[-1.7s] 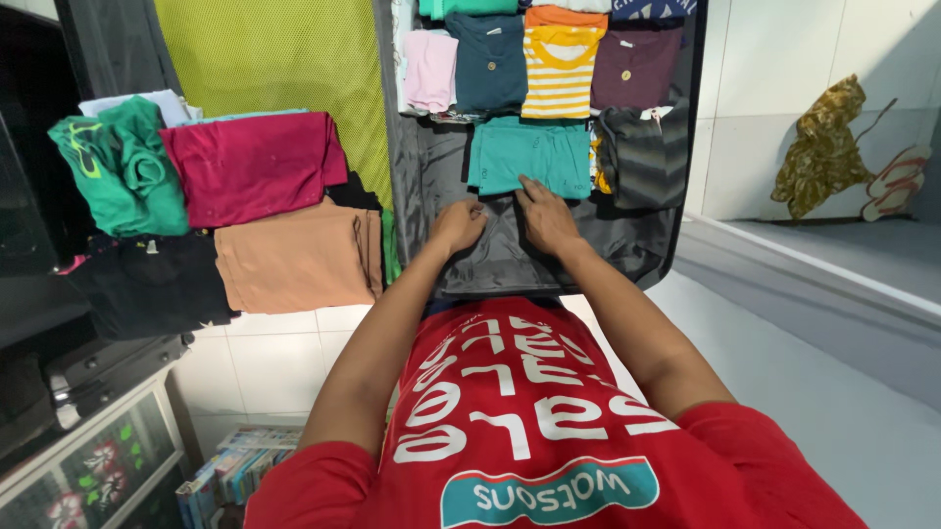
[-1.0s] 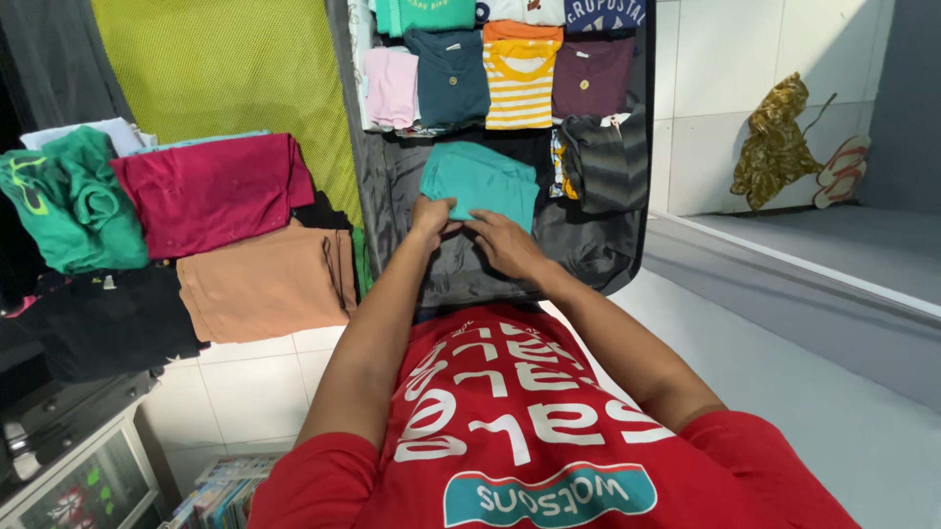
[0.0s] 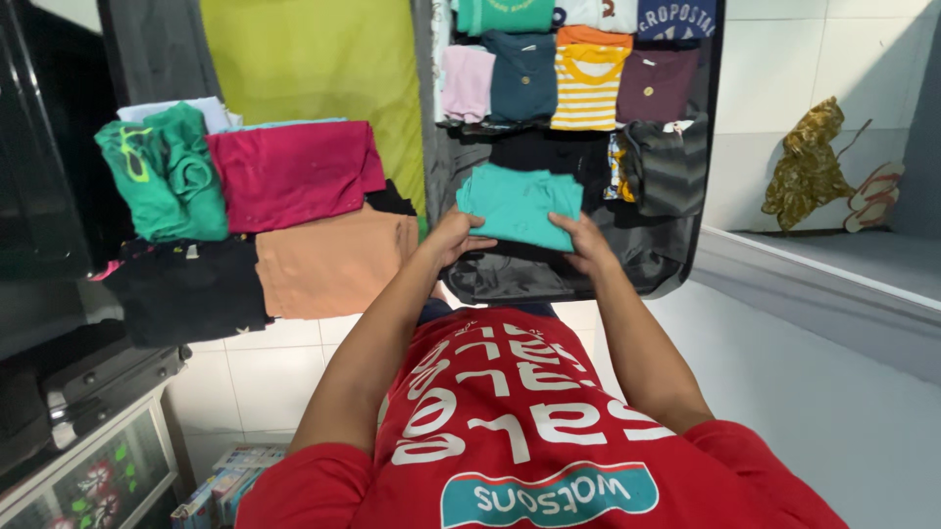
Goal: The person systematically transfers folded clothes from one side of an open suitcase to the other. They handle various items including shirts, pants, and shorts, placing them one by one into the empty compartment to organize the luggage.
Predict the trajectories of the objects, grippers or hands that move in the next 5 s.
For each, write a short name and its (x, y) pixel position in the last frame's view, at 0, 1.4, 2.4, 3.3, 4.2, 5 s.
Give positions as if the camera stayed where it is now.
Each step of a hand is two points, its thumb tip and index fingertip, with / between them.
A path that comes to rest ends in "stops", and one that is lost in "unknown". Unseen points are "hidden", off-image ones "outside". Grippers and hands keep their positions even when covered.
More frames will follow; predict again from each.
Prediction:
teal folded garment: (519, 206) (273, 162) (246, 146) stops
black folded garment: (550, 156) (550, 156) (550, 156) (514, 177) (491, 253) (370, 183)
left hand: (482, 219)/(483, 201) (296, 197)/(274, 157) (428, 205)/(425, 183) (496, 237)/(495, 219) (478, 247)/(470, 210) (306, 158)/(300, 139)
right hand: (553, 218)/(552, 209) (349, 191)/(350, 132) (483, 209)/(490, 205) (531, 174)/(540, 145) (506, 243)/(504, 217) (410, 165)/(407, 151)

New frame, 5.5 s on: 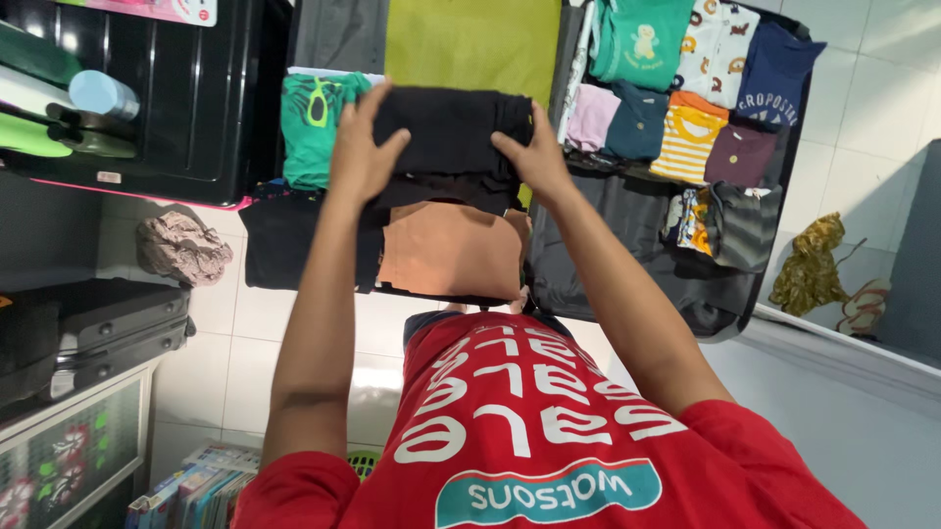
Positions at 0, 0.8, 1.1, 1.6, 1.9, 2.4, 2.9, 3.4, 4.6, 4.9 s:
black folded garment: (448, 143) (464, 162) (442, 161) stops
gray striped shorts: (743, 226) (743, 226) (743, 226) (743, 226) (743, 226) (741, 225) (793, 211) (656, 202) (534, 165) (525, 166)
left hand: (406, 138)/(382, 80) (454, 175)/(455, 130) (469, 184)/(475, 144) (591, 231)/(598, 206) (638, 260)/(641, 246) (669, 266)/(671, 251) (696, 275)/(679, 252) (637, 201)/(635, 185) (495, 198)/(504, 161) (500, 199)/(506, 160)
right hand: (494, 135)/(528, 96) (488, 204)/(493, 169) (534, 206)/(535, 186) (638, 243)/(641, 242) (706, 254)/(703, 264) (725, 243)/(710, 244) (777, 246)/(767, 235) (670, 231)/(656, 211) (530, 213)/(511, 180) (521, 182)/(515, 149)

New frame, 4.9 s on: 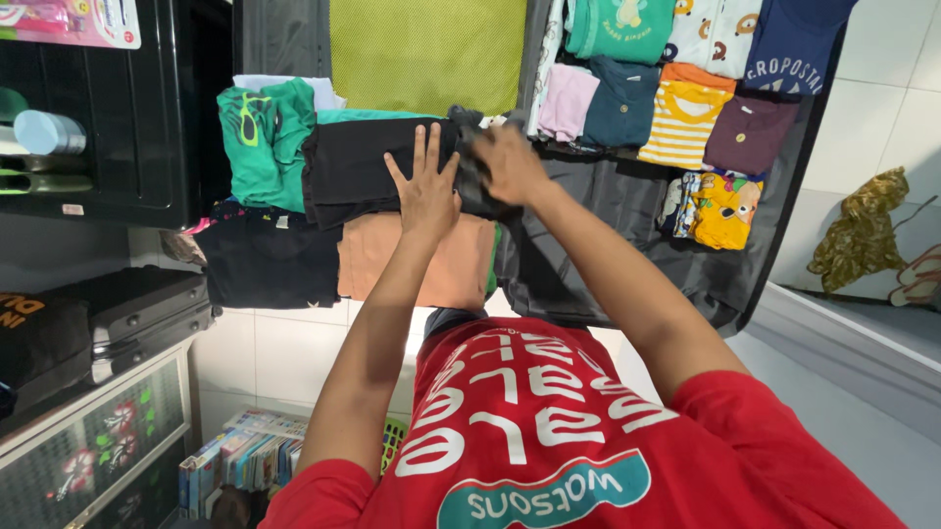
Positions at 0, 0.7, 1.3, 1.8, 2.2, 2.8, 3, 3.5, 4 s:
gray striped shorts: (485, 159) (488, 158) (466, 157) stops
yellow cartoon-print garment: (725, 212) (725, 212) (725, 212) (716, 210) (713, 209) (659, 234) (621, 220) (539, 181) (497, 177)
left hand: (455, 198)/(457, 157) (480, 197)/(477, 151) (590, 261)/(591, 243) (625, 267)/(625, 248) (633, 275)/(632, 255) (627, 221)/(625, 207) (591, 208)/(590, 195) (517, 193)/(521, 194) (489, 189)/(472, 158)
right hand: (480, 177)/(471, 142) (498, 198)/(498, 162) (668, 241)/(676, 221) (696, 225)/(729, 219) (710, 221)/(702, 209) (652, 254)/(649, 217) (623, 242)/(619, 211) (549, 208)/(554, 174) (517, 192)/(519, 165)

